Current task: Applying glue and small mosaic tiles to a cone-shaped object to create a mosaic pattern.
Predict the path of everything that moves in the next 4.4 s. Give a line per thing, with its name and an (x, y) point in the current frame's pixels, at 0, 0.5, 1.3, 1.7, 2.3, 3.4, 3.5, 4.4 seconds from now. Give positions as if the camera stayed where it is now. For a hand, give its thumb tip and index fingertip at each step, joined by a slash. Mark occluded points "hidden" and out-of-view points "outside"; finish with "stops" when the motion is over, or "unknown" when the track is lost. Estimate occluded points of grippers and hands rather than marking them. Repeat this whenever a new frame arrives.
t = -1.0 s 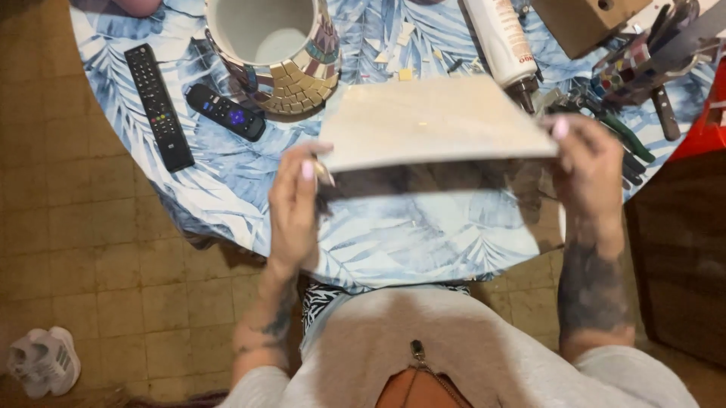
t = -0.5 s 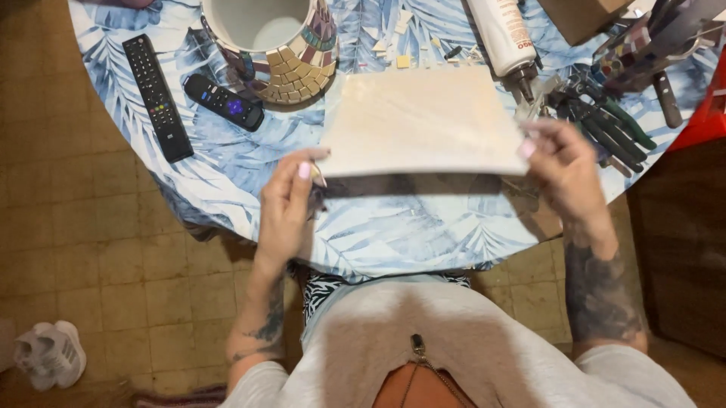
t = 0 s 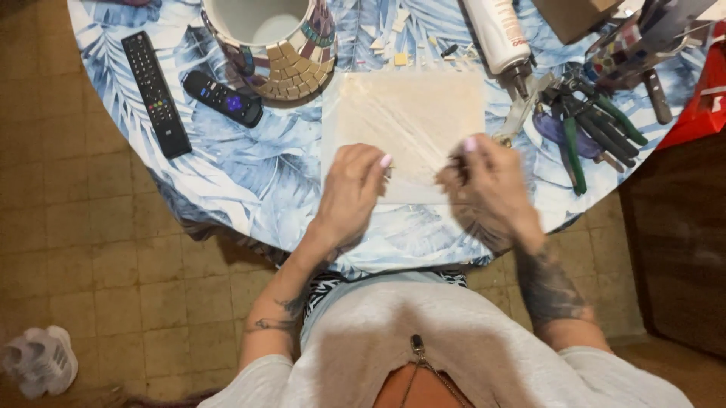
small gold mosaic tile: (388, 173) (407, 150) (401, 156) hidden hidden hidden hidden (419, 138)
left hand: (387, 158)/(386, 174) (394, 144)/(403, 144) (400, 158)/(403, 140) (416, 225)/(408, 186) (418, 242)/(407, 185) (415, 243)/(409, 182) (414, 242)/(408, 182) (395, 163)/(400, 125)
right hand: (457, 149)/(450, 161) (415, 136)/(417, 163) (407, 145)/(407, 163) (430, 169)/(442, 172) (423, 178)/(434, 177) (410, 146)/(417, 149) (439, 173)/(448, 178) (425, 130)/(427, 153)

